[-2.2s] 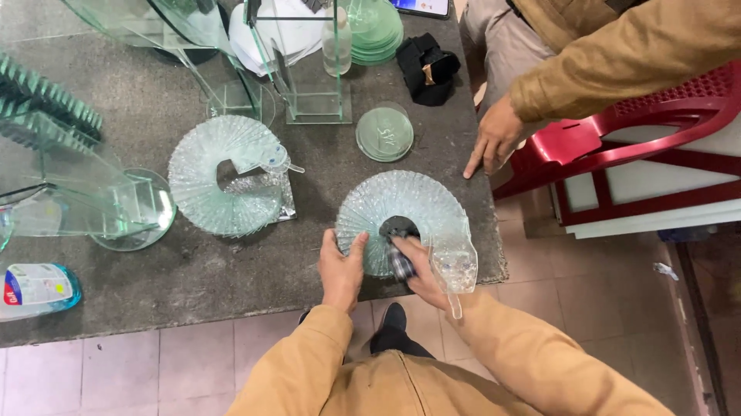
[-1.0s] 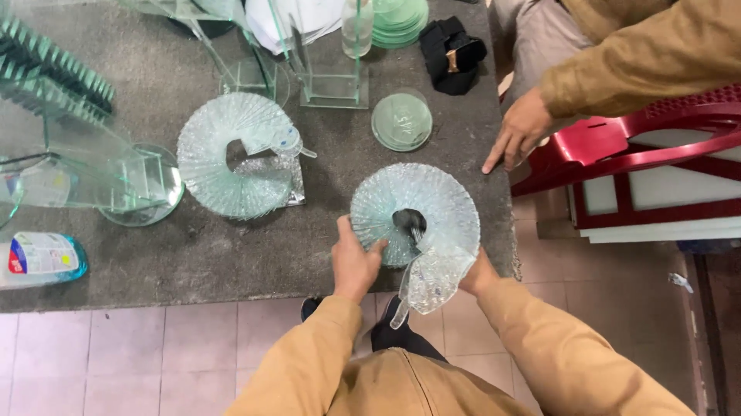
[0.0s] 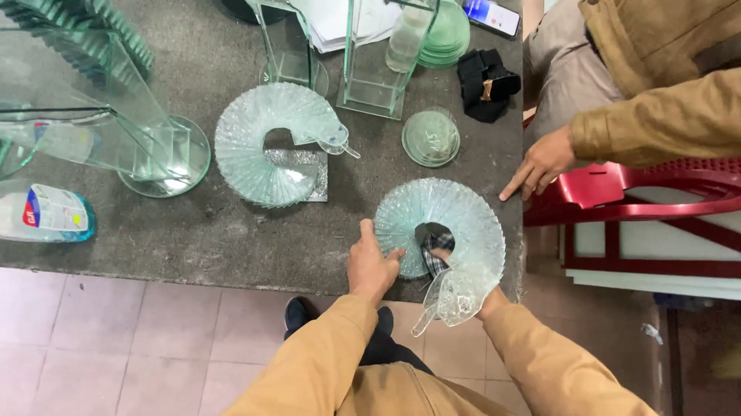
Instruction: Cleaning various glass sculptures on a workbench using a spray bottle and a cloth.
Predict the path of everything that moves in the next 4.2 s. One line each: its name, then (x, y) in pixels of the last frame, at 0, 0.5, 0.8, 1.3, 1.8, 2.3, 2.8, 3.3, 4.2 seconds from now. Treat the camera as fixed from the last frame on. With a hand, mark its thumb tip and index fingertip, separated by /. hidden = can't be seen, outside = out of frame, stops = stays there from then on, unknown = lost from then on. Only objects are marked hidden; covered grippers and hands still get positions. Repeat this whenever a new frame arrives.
tall spiral glass snake sculpture: (440, 235) (439, 241) (440, 240) (440, 240) (440, 240) (440, 240) (428, 239) (420, 239) (408, 245)
black and white checked cloth: (435, 246) (464, 317) (480, 316) (423, 284) (446, 333) (528, 274) (506, 263) (528, 285) (484, 290)
left hand: (400, 254)/(376, 233) (400, 252)/(375, 227) (390, 244)/(371, 230) (376, 225)/(375, 217) (384, 233)/(370, 216) (388, 258)/(366, 240) (393, 232)/(379, 202) (416, 329)/(388, 277) (432, 281)/(391, 248)
right hand: (454, 284)/(444, 269) (479, 308)/(466, 294) (478, 302)/(482, 273) (436, 311)/(442, 296) (443, 332)/(455, 303) (531, 273)/(548, 249) (491, 244)/(508, 227) (531, 278)/(546, 260) (470, 279)/(484, 258)

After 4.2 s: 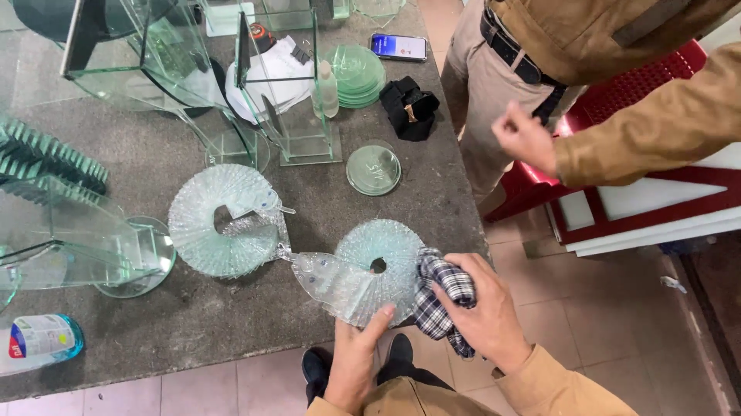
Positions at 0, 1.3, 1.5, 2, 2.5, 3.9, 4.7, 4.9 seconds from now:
black and white checked cloth: (442, 298) (459, 302) (417, 299) (433, 305) (409, 281) (426, 312) (400, 279) (395, 273)
left hand: (390, 304)/(354, 281) (385, 303)/(361, 286) (392, 302)/(363, 276) (391, 297)/(365, 274) (390, 298)/(365, 275) (393, 298)/(369, 285) (387, 295)/(356, 286) (384, 294)/(355, 283)
right hand: (427, 292)/(434, 268) (451, 301)/(451, 272) (416, 298)/(411, 268) (439, 313)/(428, 297) (421, 281)/(395, 264) (433, 315)/(411, 281) (401, 277)/(392, 262) (410, 278)/(397, 257)

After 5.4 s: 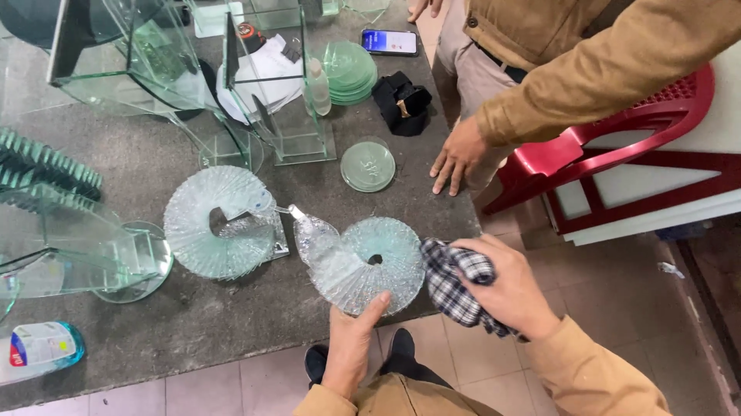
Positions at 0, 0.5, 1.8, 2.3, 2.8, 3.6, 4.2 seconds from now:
tall spiral glass snake sculpture: (365, 267) (370, 271) (365, 258) (368, 257) (369, 256) (363, 247) (367, 249)
black and white checked cloth: (459, 283) (435, 307) (397, 290) (404, 319) (426, 319) (401, 276) (439, 305)
left hand: (385, 293)/(355, 281) (374, 285)/(342, 286) (360, 266)/(357, 273) (357, 261)/(359, 279) (348, 265)/(323, 287) (337, 244)/(339, 261) (329, 260)/(334, 269)
right hand: (454, 276)/(447, 249) (426, 311)/(426, 282) (401, 304)/(395, 275) (410, 326)/(401, 298) (428, 317)/(417, 295) (404, 286)/(401, 267) (436, 290)/(439, 276)

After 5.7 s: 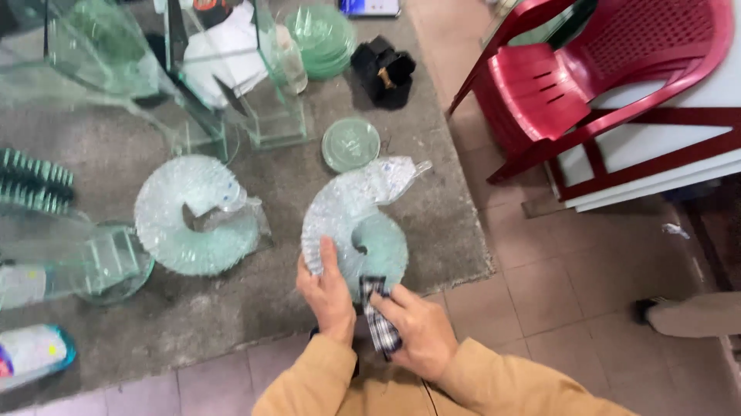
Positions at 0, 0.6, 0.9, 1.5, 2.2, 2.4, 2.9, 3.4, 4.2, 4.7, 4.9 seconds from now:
black and white checked cloth: (379, 314) (383, 341) (438, 296) (383, 326) (410, 281) (389, 262) (387, 269) (409, 231) (397, 245) (390, 254) (406, 228)
left hand: (324, 243)/(318, 246) (321, 248)/(316, 255) (299, 261)/(319, 243) (314, 245)/(326, 241) (341, 250)/(328, 241) (341, 248)/(324, 247) (336, 256)/(324, 259) (335, 253)/(323, 257) (341, 252)/(331, 260) (334, 245)/(323, 252) (328, 251)/(317, 256)
right hand: (394, 338)/(374, 295) (390, 361)/(373, 315) (432, 295)/(434, 263) (387, 345)/(379, 297) (418, 288)/(410, 253) (408, 271)/(400, 243) (403, 276)/(394, 252) (419, 223)/(423, 204) (375, 188)/(377, 181) (397, 268)/(395, 241) (414, 232)/(419, 213)

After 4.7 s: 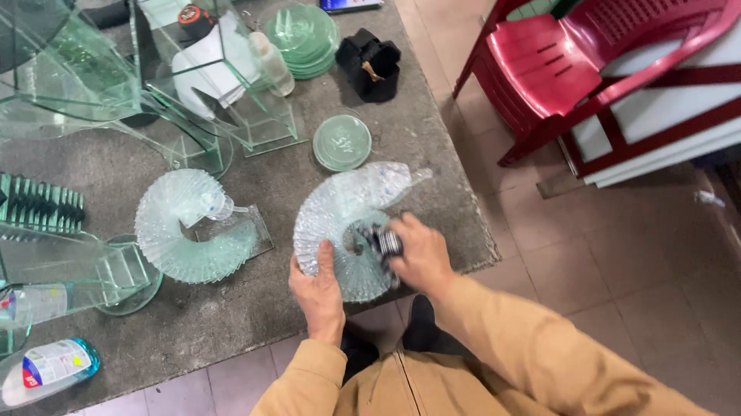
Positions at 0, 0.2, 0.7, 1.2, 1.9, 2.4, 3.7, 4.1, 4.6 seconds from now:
tall spiral glass snake sculpture: (345, 232) (345, 229) (353, 217) (354, 208) (354, 208) (354, 208) (350, 217) (349, 215) (356, 211)
black and white checked cloth: (386, 247) (401, 219) (473, 311) (432, 283) (431, 265) (420, 267) (423, 263) (429, 258) (385, 249)
left hand: (324, 242)/(315, 250) (319, 249)/(311, 254) (329, 211)/(308, 203) (300, 241)/(307, 233) (245, 343)/(244, 332) (302, 325)/(300, 310) (325, 228)/(284, 237) (328, 229)/(282, 241) (334, 229)/(312, 234)
right hand: (394, 260)/(389, 233) (410, 223)/(414, 203) (477, 300)/(478, 286) (443, 274)/(446, 257) (439, 260)/(448, 242) (425, 267)/(417, 213) (428, 244)/(390, 213) (433, 247)/(414, 216) (401, 261)/(386, 230)

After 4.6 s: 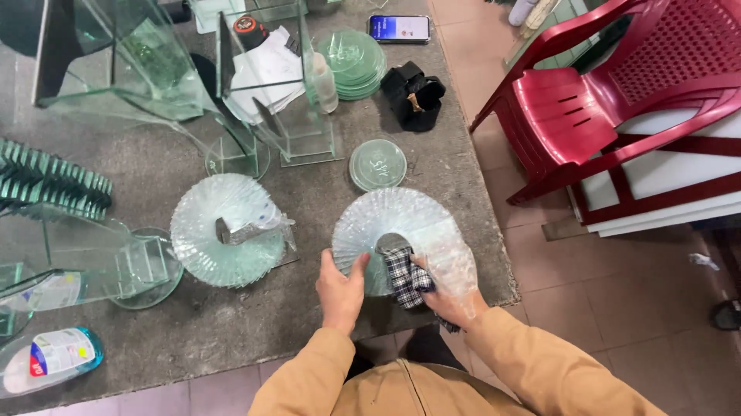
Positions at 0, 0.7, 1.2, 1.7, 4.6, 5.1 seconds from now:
tall spiral glass snake sculpture: (396, 240) (384, 244) (377, 252) (377, 252) hidden hidden
black and white checked cloth: (409, 277) (396, 280) (431, 278) (437, 298) hidden hidden
red plastic armchair: (596, 92) (596, 92) (596, 92) (596, 92) (617, 89) (626, 127)
left hand: (366, 253)/(340, 255) (361, 257)/(342, 252) (342, 269)/(342, 266) (342, 283)/(340, 281) unknown
right hand: (424, 292)/(412, 259) (402, 305)/(404, 265) (439, 299)/(457, 267) (461, 315)/(446, 289) (591, 158)/(594, 163) (579, 202)/(569, 213)

